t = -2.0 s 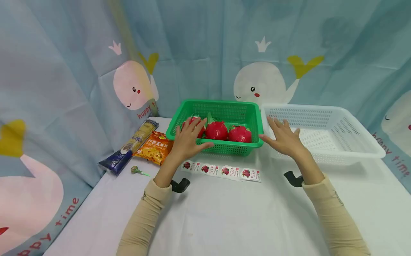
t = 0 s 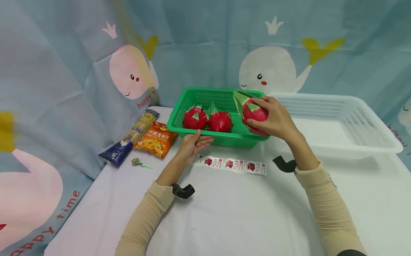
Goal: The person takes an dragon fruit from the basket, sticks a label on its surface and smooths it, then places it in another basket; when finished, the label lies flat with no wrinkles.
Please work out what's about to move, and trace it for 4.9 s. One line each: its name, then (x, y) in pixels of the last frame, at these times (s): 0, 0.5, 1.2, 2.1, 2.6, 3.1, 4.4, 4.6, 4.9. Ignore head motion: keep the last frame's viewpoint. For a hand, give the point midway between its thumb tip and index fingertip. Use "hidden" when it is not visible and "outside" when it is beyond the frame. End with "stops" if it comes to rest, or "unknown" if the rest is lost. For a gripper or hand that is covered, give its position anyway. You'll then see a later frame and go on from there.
red dragon fruit: (254, 114) (251, 182) (249, 188) stops
white strip of label backing paper: (229, 164) (229, 164) (229, 164) (225, 160) (229, 160) (237, 160) (248, 159) stops
dragon fruit label sticker: (198, 159) (198, 159) (198, 159) (194, 156) (200, 156) (207, 154) (235, 150) (236, 150) (239, 151)
dragon fruit label sticker: (213, 162) (213, 162) (213, 162) (213, 160) (220, 160) (227, 158) hidden hidden hidden
dragon fruit label sticker: (234, 165) (234, 165) (234, 165) (234, 162) (241, 161) (249, 162) hidden hidden hidden
left hand: (198, 134) (199, 131) (198, 130) (195, 136) (184, 147) (195, 147) (226, 139) (227, 139) (220, 138)
right hand: (247, 111) (243, 185) (240, 174) (251, 164) (261, 163) (268, 164) (233, 145) (235, 146) (238, 145)

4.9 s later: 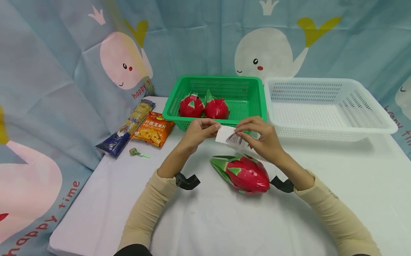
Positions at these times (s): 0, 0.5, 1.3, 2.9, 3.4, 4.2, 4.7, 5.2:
red dragon fruit: (246, 174) (246, 174) (246, 174) (254, 172) (252, 171) (250, 171) (247, 174) (248, 174)
white strip of label backing paper: (243, 145) (232, 148) stops
dragon fruit label sticker: (234, 139) (247, 136) (251, 154) (255, 170) (256, 169) (257, 172) (254, 171) (253, 171)
left hand: (215, 126) (193, 129) (236, 151) (250, 169) (249, 168) (240, 166) (200, 124) (194, 119)
right hand: (234, 133) (245, 131) (259, 153) unknown

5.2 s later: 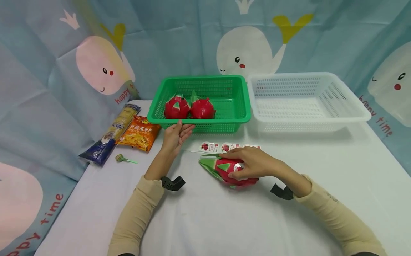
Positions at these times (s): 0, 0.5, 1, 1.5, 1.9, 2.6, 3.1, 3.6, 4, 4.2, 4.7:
red dragon fruit: (236, 171) (242, 163) (319, 94) (320, 108) stops
red dragon fruit: (202, 109) (202, 109) (202, 109) (202, 109) (202, 109) (202, 109) (200, 108) (199, 106) (210, 106) (218, 98) (230, 138)
dragon fruit label sticker: (240, 169) (251, 164) (325, 96) (323, 110) (324, 108) (328, 109) stops
right hand: (222, 166) (232, 155) (321, 81) (320, 98) (322, 96) (243, 101) (199, 103) (196, 104) (208, 100) (215, 92) (226, 135)

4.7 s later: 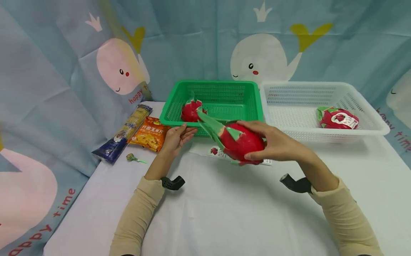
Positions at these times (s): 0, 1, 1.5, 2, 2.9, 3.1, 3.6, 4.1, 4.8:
red dragon fruit: (241, 143) (236, 168) stops
white strip of label backing paper: (220, 152) (220, 152) (230, 149) (235, 148) (246, 142) (247, 139) (240, 134) (235, 142) (235, 142)
dragon fruit label sticker: (218, 151) (218, 151) (220, 149) (223, 148) (239, 143) (241, 141) (247, 140) (252, 139) (240, 140)
dragon fruit label sticker: (239, 153) (239, 153) (242, 151) (245, 152) (259, 152) (258, 151) (256, 147) (241, 149) (241, 149)
left hand: (184, 124) (183, 123) (191, 130) (196, 140) (210, 125) (210, 125) (200, 131) (194, 135) (229, 136)
right hand: (238, 140) (254, 149) (260, 156) (262, 157) (236, 136) (236, 137) (245, 131) (248, 132) (249, 139)

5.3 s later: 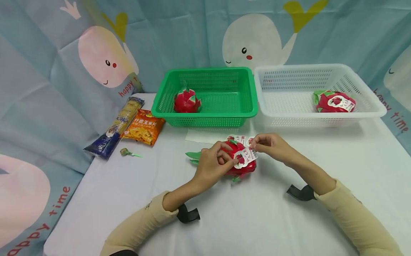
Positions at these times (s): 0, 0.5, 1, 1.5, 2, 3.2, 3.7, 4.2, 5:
red dragon fruit: (236, 158) (237, 158) (237, 158) (236, 159) (237, 160) (236, 163) (300, 93) (300, 105) (303, 105)
dragon fruit label sticker: (244, 158) (246, 157) (244, 158) (243, 158) (243, 159) (243, 160) (311, 96) (304, 105) (307, 106)
left hand: (231, 157) (235, 158) (237, 159) (238, 158) (230, 155) (183, 117) (183, 117) (184, 118) (169, 97)
right hand: (250, 150) (247, 148) (242, 153) (245, 154) (245, 151) (222, 154) (295, 80) (304, 93) (300, 125)

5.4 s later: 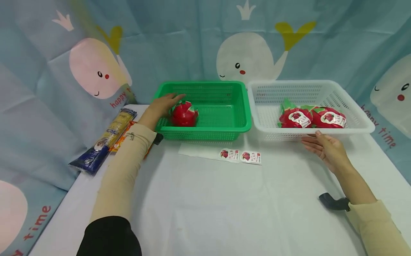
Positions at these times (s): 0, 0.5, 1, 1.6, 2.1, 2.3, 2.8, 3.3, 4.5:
red dragon fruit: (184, 114) (201, 112) (209, 103) (216, 175) stops
dragon fruit label sticker: (229, 154) (229, 154) (229, 154) (229, 154) (229, 154) (230, 155) (231, 153) (237, 151) (244, 147)
left hand: (174, 108) (192, 112) (198, 106) (208, 177) (208, 177) (209, 167) (216, 143) (220, 140) (212, 141)
right hand: (310, 134) (312, 129) (312, 130) (288, 141) (238, 151) (237, 153) (240, 152) (232, 144) (239, 138)

